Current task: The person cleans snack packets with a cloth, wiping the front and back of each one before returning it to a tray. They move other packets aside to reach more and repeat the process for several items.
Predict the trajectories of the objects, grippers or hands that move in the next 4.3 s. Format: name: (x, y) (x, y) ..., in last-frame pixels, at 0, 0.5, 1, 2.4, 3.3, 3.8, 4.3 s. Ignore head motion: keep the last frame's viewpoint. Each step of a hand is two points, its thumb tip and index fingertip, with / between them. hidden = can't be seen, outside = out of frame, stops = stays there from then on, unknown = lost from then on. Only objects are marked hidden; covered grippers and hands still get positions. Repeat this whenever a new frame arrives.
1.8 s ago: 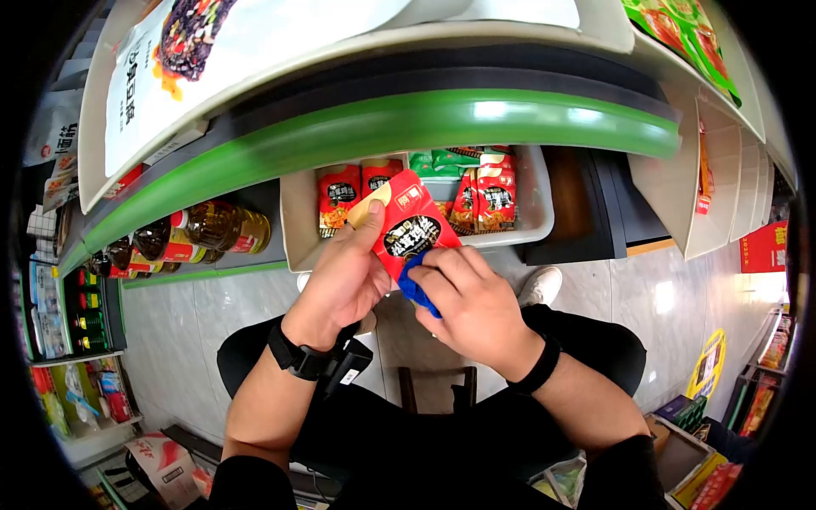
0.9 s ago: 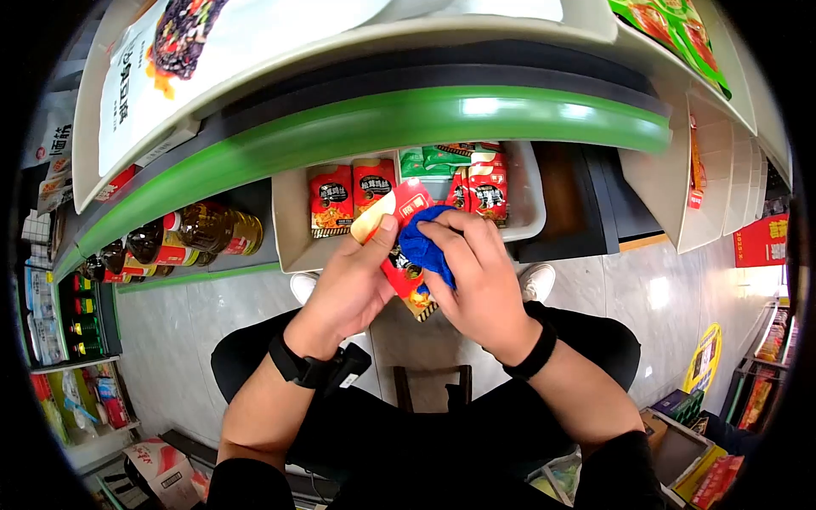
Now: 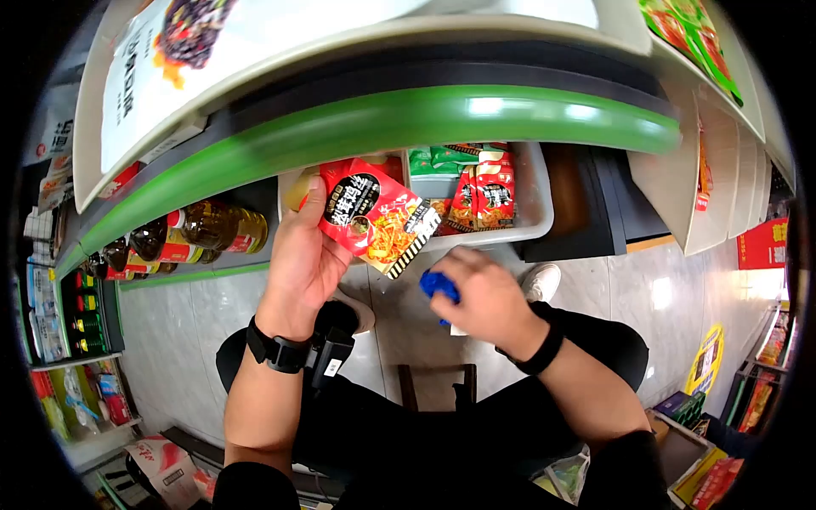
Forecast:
blue cloth: (439, 288) (456, 293) (423, 303) (416, 294) (448, 233) (427, 249) (483, 221)
red snack packet: (367, 217) (397, 228) (403, 241) (394, 236) (434, 275) (430, 277) (417, 254)
left hand: (317, 179)/(345, 171) (381, 200)/(370, 191) (376, 199)/(414, 200) (348, 193)/(409, 197) (402, 215)/(455, 229) (379, 204)/(450, 223) (401, 209)/(435, 212)
right hand: (440, 296)/(440, 273) (425, 279)/(435, 268) (411, 328)/(414, 290) (430, 322)/(414, 287) (456, 272)/(453, 213) (441, 287)/(424, 234) (485, 242)/(489, 193)

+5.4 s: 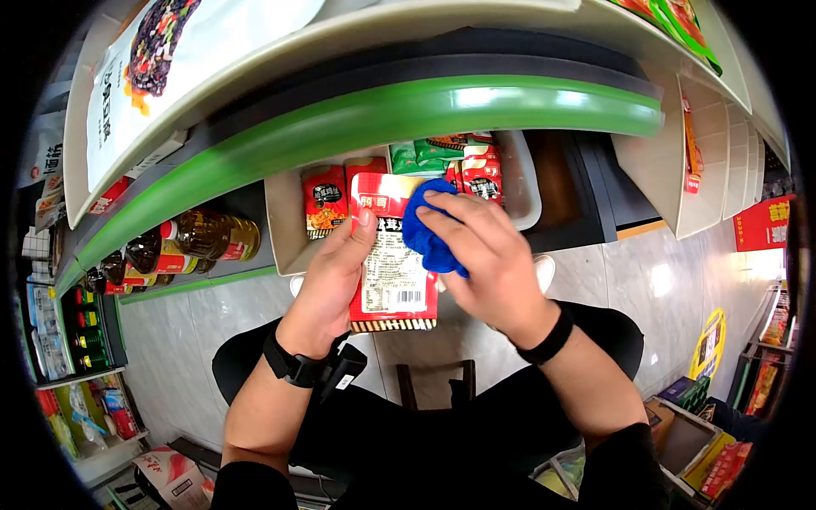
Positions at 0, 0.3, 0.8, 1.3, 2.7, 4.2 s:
blue cloth: (430, 227) (415, 258) (398, 286) (413, 253) (450, 276) (450, 273)
red snack packet: (394, 252) (387, 245) (389, 246) (413, 283) (331, 200) (321, 196)
left hand: (363, 207)/(404, 208) (356, 203)/(396, 202) (360, 206)/(400, 209) (372, 215)/(431, 234) (323, 205)/(330, 184) (335, 215)/(333, 197)
right hand: (448, 260)/(428, 212) (436, 288)/(409, 253) (418, 311)/(392, 275) (428, 287)/(404, 240) (428, 241)/(441, 252) (433, 248)/(446, 250)

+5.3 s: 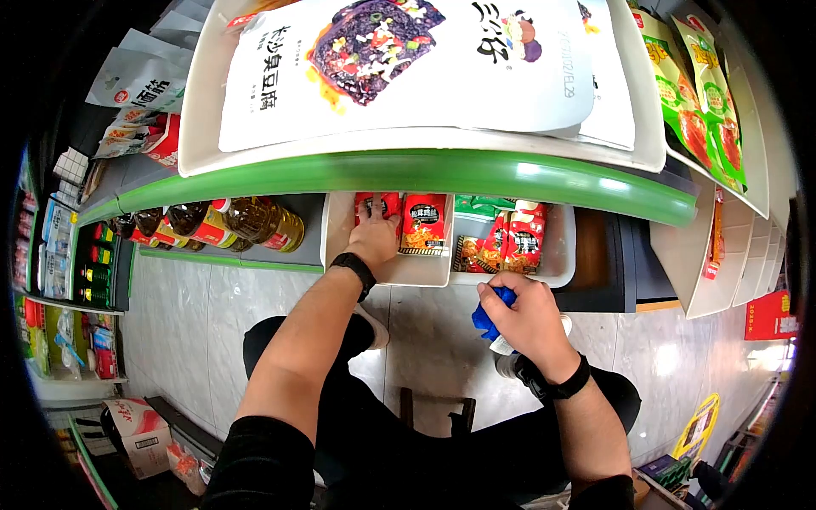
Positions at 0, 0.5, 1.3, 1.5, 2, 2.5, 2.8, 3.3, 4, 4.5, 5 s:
blue cloth: (491, 312) (489, 313) (492, 307) (516, 287) (529, 252) (539, 254) (546, 255) (564, 259) (529, 254) (519, 238) (481, 256)
red snack packet: hidden hidden hidden hidden hidden hidden hidden (536, 238) (497, 291) (488, 265) (487, 281)
left hand: (394, 234)/(394, 220) (388, 234)/(395, 218) (443, 225)/(446, 212) (463, 237)/(471, 236) (453, 245)/(459, 248) (446, 251)/(451, 254) (450, 253)/(454, 255) (458, 249)/(455, 240) (499, 297)/(514, 257) (484, 278)/(497, 236) (484, 296)/(497, 258)
right hand: (483, 290)/(490, 294) (481, 289)/(489, 295) (483, 283)/(492, 287) (512, 261)/(516, 265) (521, 232)/(531, 217) (529, 234)/(525, 212) (519, 225)/(526, 211) (559, 235)/(559, 226) (514, 274)/(536, 230) (525, 259)/(534, 220) (478, 301)/(477, 251)

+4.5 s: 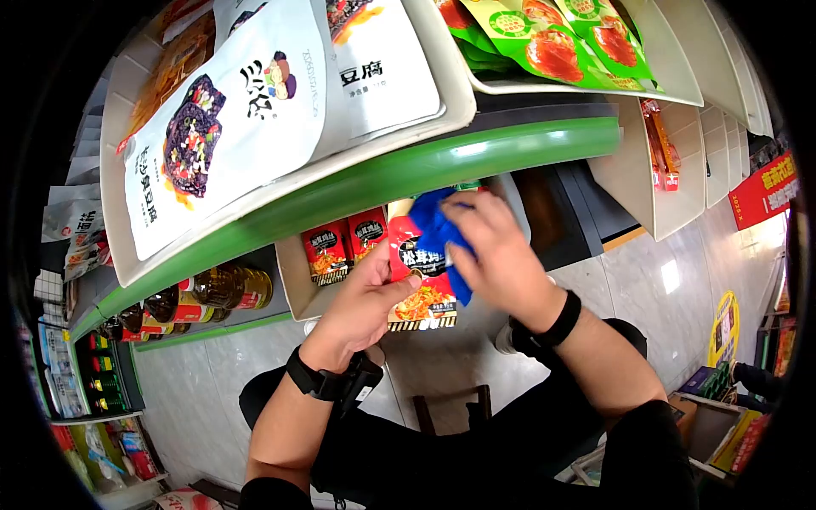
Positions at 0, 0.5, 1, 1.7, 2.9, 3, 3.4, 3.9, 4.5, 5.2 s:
blue cloth: (439, 229) (404, 260) (444, 223) (473, 226) (420, 239) (421, 241) (404, 267) (396, 285) (401, 277) (419, 257)
red snack packet: (421, 264) (427, 278) (423, 269) (409, 259) (422, 284) (421, 286) (416, 276) (412, 276) (395, 264) (384, 259)
left hand: (420, 279)/(421, 233) (428, 295)/(430, 254) (427, 285)/(434, 248) (408, 268)/(411, 230) (426, 299)/(438, 265) (425, 301)/(438, 267) (402, 292)/(415, 246) (375, 239)/(415, 238) (361, 229)/(401, 231) (344, 219)/(384, 219)
right hand: (453, 246)/(446, 207) (419, 302)/(395, 258) (455, 247)/(449, 205) (476, 219)/(475, 185) (435, 271)/(422, 228) (436, 274)/(422, 231) (426, 302)/(401, 268) (421, 318)/(393, 293) (418, 312)/(398, 280) (435, 290)/(417, 256)

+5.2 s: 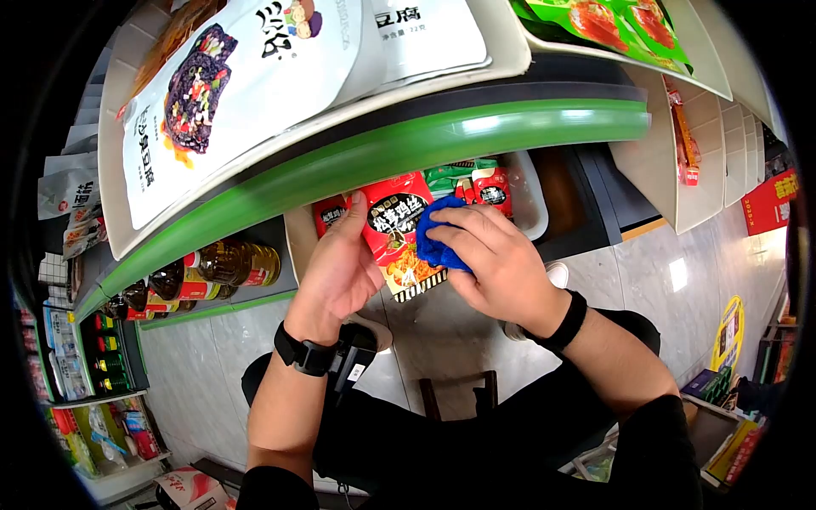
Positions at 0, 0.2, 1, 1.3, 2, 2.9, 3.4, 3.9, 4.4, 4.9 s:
blue cloth: (439, 233) (423, 246) (419, 271) (446, 217) (421, 263) (440, 278) (439, 275) (431, 273) (429, 238) (428, 223)
red snack packet: (400, 235) (390, 235) (393, 236) (422, 260) (421, 278) (392, 240) (396, 244) (433, 233) (437, 242) (440, 245)
left hand: (360, 192)/(402, 193) (367, 199)/(411, 209) (372, 199)/(410, 212) (418, 232)/(437, 235) (430, 292)/(441, 252) (362, 198)/(392, 203) (373, 202)/(372, 201) (395, 207)/(443, 216) (393, 213)/(449, 221) (394, 212)/(451, 219)
right hand: (454, 269)/(437, 232) (438, 288)/(418, 246) (441, 306)/(412, 276) (461, 247)/(443, 209) (442, 299)/(415, 265) (457, 294)/(446, 276) (417, 283)/(419, 261) (421, 284)/(417, 247) (447, 280)/(426, 225) (450, 254)/(429, 206)

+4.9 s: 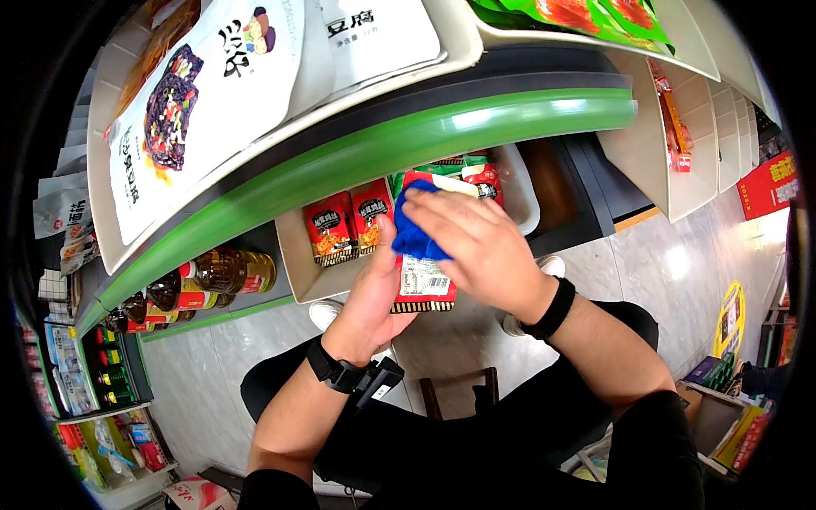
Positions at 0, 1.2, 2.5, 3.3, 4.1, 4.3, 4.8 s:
blue cloth: (414, 223) (454, 215) (466, 207) (411, 231) (420, 263) (417, 252) (417, 244)
red snack packet: (428, 245) (411, 241) (417, 242) (415, 244) (383, 234) (389, 235) (419, 246)
left hand: (380, 214)/(439, 218) (368, 208)/(422, 211) (394, 211)/(428, 216) (373, 207)/(424, 209) (353, 206)/(389, 202) (357, 206)/(394, 201) (385, 221)/(420, 222)
right hand: (438, 253)/(414, 206) (457, 229)/(452, 186) (468, 209)/(469, 179) (428, 269)/(409, 215) (429, 288)/(418, 259) (429, 282)/(412, 243) (434, 270)/(412, 228)

